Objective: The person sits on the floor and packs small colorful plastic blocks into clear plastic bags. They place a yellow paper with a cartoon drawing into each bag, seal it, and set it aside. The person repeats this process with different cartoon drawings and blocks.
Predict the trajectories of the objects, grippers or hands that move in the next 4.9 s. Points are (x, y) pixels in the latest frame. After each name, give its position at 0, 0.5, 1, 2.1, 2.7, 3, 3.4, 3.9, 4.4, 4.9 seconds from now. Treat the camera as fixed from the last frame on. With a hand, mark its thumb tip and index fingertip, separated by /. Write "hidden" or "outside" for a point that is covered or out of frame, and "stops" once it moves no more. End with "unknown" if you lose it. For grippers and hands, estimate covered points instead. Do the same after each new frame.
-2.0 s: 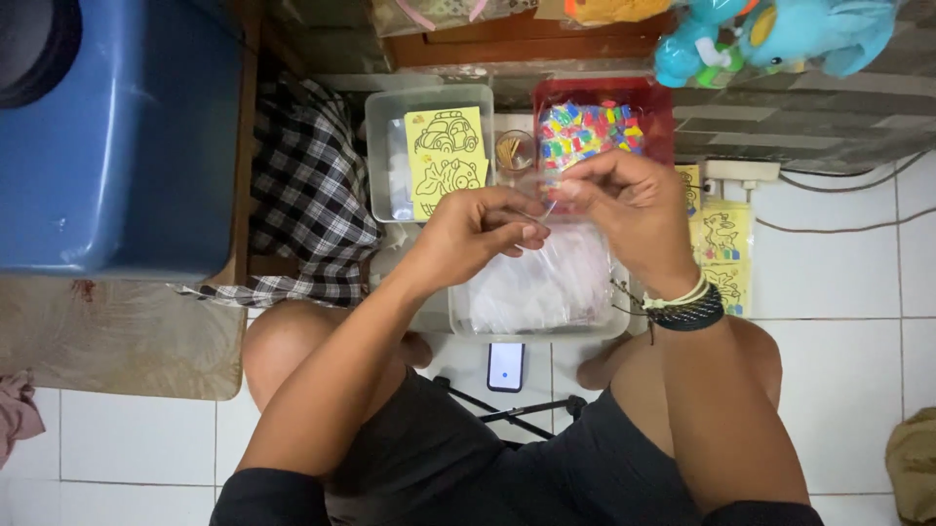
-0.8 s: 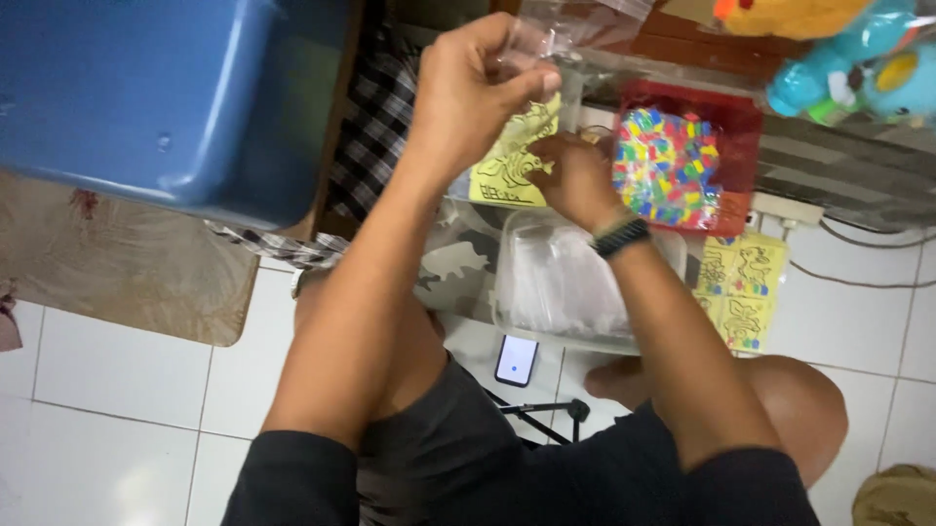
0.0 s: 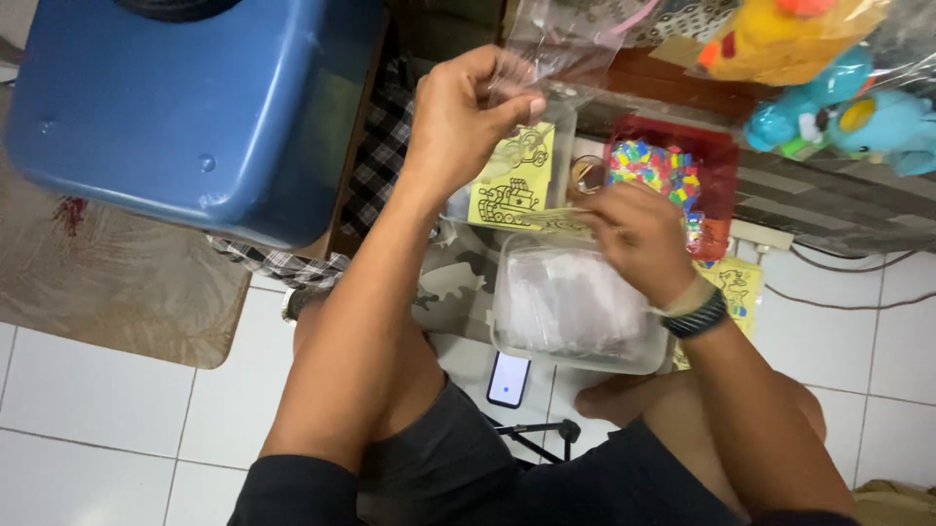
clear plastic bag: (556, 51) (613, 184) (644, 214) (645, 198) (632, 218) (646, 205) (617, 148) (576, 125) (579, 132) (616, 155)
yellow card with fish drawing: (563, 221) (869, 153) (840, 166) (714, 215) (681, 243) (690, 238) (632, 183) (583, 145) (588, 152) (636, 178)
left hand: (545, 100)/(533, 93) (610, 196)/(602, 186) (641, 219)/(642, 204) (637, 218)/(637, 206) (636, 213)/(643, 188) (633, 238)/(644, 204) (585, 173)/(594, 157) (555, 140)/(564, 127) (565, 145)/(570, 135) (580, 173)/(576, 176)
right hand: (576, 214)/(573, 211) (787, 173)/(831, 153) (737, 181)/(782, 146) (688, 193)/(691, 186) (641, 221)/(647, 199) (662, 194)/(666, 188) (706, 162)/(704, 175) (640, 238)/(637, 232) (660, 202)/(655, 202) (772, 180)/(790, 178)

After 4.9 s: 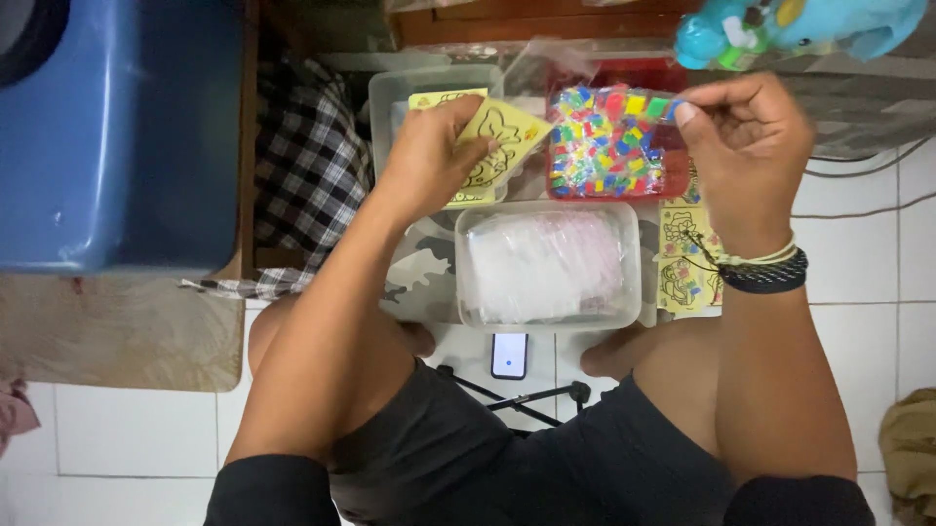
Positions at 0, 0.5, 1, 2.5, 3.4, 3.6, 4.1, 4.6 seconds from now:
clear plastic bag: (519, 114) (552, 161) (549, 167) (497, 76) (465, 68) stops
yellow card with fish drawing: (500, 140) (531, 174) (536, 183) (490, 108) (457, 99) stops
strip of colorful blocks: (638, 105) (635, 128) (584, 147) (502, 122) (472, 112) stops
left hand: (489, 141)/(483, 145) (527, 170)/(533, 169) (531, 186)/(536, 180) (482, 105)/(493, 86) (448, 89)/(456, 68) (450, 88)/(457, 73) (452, 91)/(455, 70) (449, 88)/(452, 66)
right hand: (681, 105)/(696, 100) (670, 115)/(677, 124) (610, 143)/(615, 141) (613, 115)/(606, 106) (511, 160)/(504, 155) (509, 157)/(502, 136) (504, 158)/(500, 136) (508, 159)/(504, 149)

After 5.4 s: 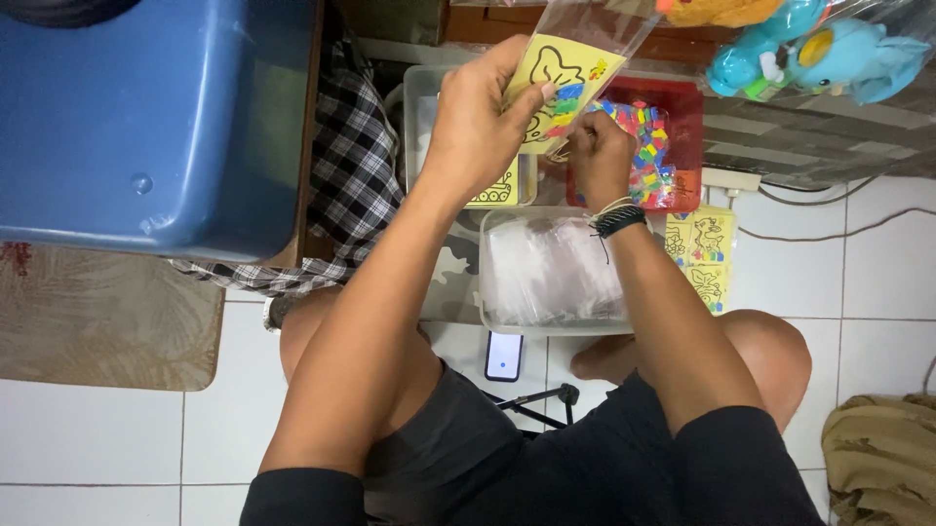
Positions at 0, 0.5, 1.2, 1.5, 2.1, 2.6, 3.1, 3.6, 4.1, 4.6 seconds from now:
clear plastic bag: (575, 66) (585, 75) (620, 158) (619, 161) (634, 163) (629, 163) (629, 166) (633, 168) (634, 158) (633, 149)
yellow card with fish drawing: (562, 94) (567, 111) (605, 174) (605, 179) (619, 180) (613, 173) (613, 175) (625, 180) (619, 178) (619, 172)
strip of colorful blocks: (565, 110) (574, 125) (604, 188) (607, 193) (624, 195) (620, 189) (611, 187) (644, 194) (636, 189) (638, 183)
wooden toothpick: (567, 142) (667, 121) (723, 137) (680, 150) (655, 157) hidden hidden hidden hidden hidden
left hand: (543, 86)/(556, 68) (560, 97)/(568, 84) (599, 165)/(586, 172) (602, 174)/(585, 180) (611, 175)/(611, 171) (609, 176)/(611, 162) (595, 179)/(606, 162) (628, 180)/(641, 142) (625, 144)/(630, 142) (622, 125)/(619, 116)
right hand: (578, 130)/(574, 133) (703, 106)/(700, 116) (747, 112)/(735, 126) (704, 127)/(702, 133) (685, 130)/(664, 131) (647, 177)/(663, 155) (670, 173)/(684, 167) (661, 168)/(669, 170) (651, 164)/(700, 91) (660, 146)/(657, 163)

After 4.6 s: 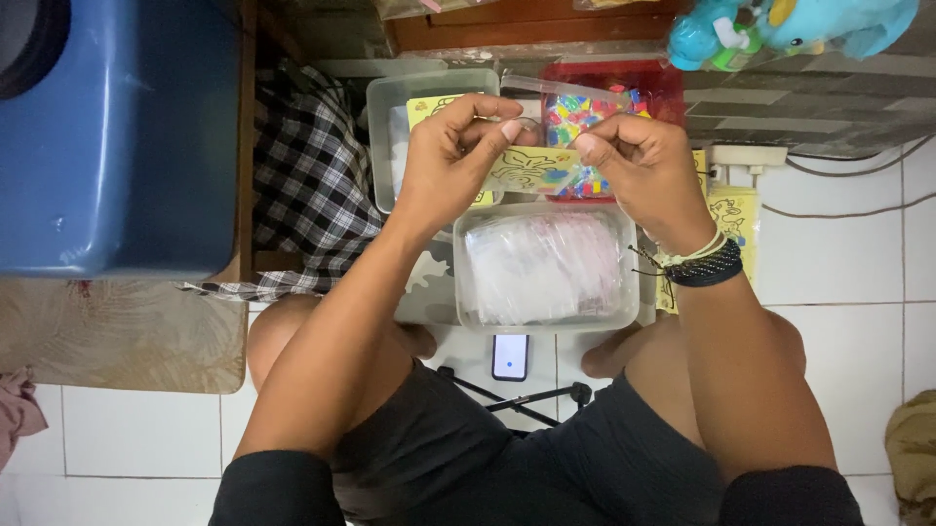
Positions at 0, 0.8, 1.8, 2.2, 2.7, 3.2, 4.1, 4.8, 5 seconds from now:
clear plastic bag: (544, 146) (578, 158) (650, 228) (740, 261) (791, 319) outside (774, 419) outside outside
yellow card with fish drawing: (534, 171) (565, 194) (637, 260) (731, 269) (788, 319) outside (774, 419) outside outside
strip of colorful blocks: (554, 180) (567, 190) (587, 184) (602, 177) (629, 194) (644, 221) (644, 224) (854, 224) (860, 243)
left hand: (515, 125)/(519, 115) (538, 159)/(552, 123) (539, 132)/(553, 105) (558, 132)/(568, 113) (571, 135)/(574, 123) (578, 139)/(571, 148) (568, 178)/(553, 183) (542, 187)/(539, 178) (524, 171)/(523, 161)
right hand: (578, 139)/(581, 157) (601, 121)/(597, 138) (594, 142)/(603, 98) (627, 137)/(628, 119) (649, 140)/(661, 145) (655, 166)/(681, 170) (645, 194)/(656, 193) (864, 200)/(884, 196) (872, 220)/(883, 220)

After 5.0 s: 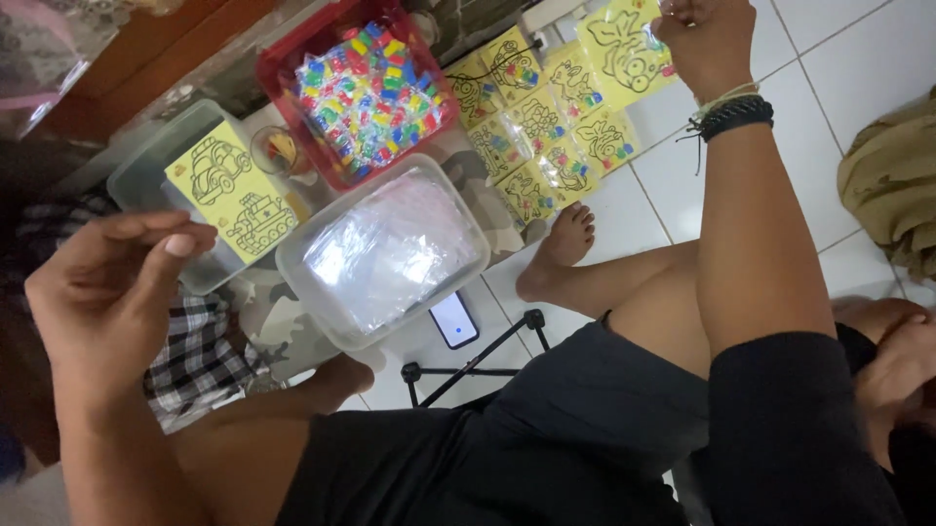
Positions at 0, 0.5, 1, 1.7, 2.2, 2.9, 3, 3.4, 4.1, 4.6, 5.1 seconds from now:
clear plastic bag: (632, 48) (617, 122) (573, 146) (543, 170) (543, 170) hidden hidden hidden hidden hidden hidden
yellow card with fish drawing: (632, 48) (617, 122) (573, 146) (543, 170) (543, 170) hidden hidden hidden hidden hidden hidden
clear plastic bag: hidden hidden hidden hidden (318, 242) (296, 235) (279, 223) (241, 188) (217, 207) (203, 219) (220, 222)
left hand: (188, 232)/(183, 221) (239, 237)/(236, 223) (263, 240)/(268, 228) (347, 252)/(342, 232) (354, 246)/(355, 244) (271, 256)/(293, 248) (248, 256)/(273, 246) (235, 271)/(260, 240) (223, 233)/(226, 207) (202, 232)/(211, 224) (230, 205)/(233, 196)
right hand: (660, 20)/(666, 16) (635, 114)/(636, 111) (592, 151)/(588, 154) (563, 113)/(570, 127) unknown

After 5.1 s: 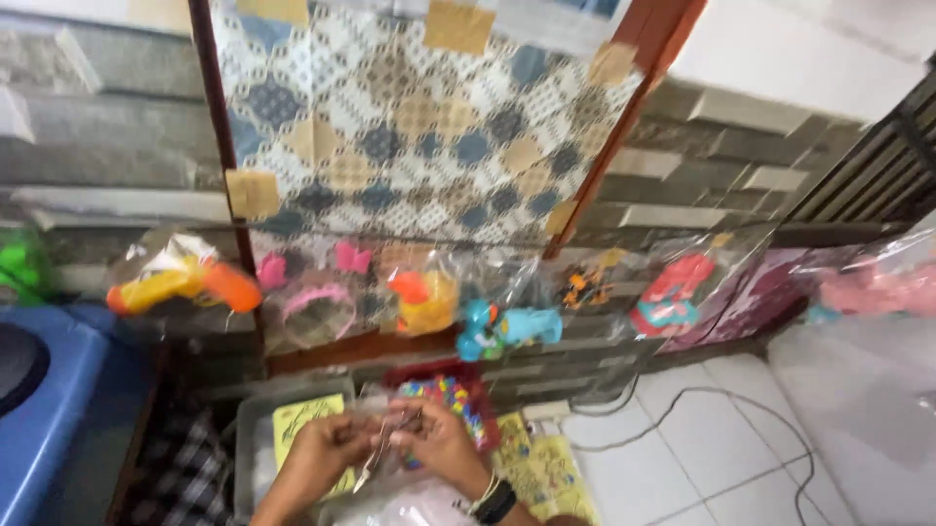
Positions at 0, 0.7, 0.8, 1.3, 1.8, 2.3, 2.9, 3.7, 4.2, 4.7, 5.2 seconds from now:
clear plastic bag: (377, 446) (329, 364) (323, 370) (311, 371) (310, 368) (322, 363) (394, 422) (403, 429) (406, 432) (409, 416) (393, 434)
yellow card with car drawing: (307, 413) (307, 413) (307, 413) (332, 416) (358, 418) (386, 421) (453, 363) (447, 371) (440, 374) (411, 411) (386, 444)
left hand: (380, 439)/(383, 435) (328, 386)/(321, 380) (316, 383)/(312, 379) (308, 391)/(304, 381) (305, 381)/(298, 370) (313, 383)/(309, 367) (383, 424)/(382, 420) (396, 432)/(404, 418) (397, 436)/(405, 421) stops
right hand: (391, 436)/(389, 406) (384, 432)/(382, 422) (353, 445)/(351, 438) (305, 454)/(293, 442) (325, 441)/(318, 416) (392, 446)/(392, 425) (457, 390)/(490, 337) (458, 390)/(479, 341) (455, 386)/(467, 344) (438, 395)/(437, 376) (408, 430)/(405, 410)

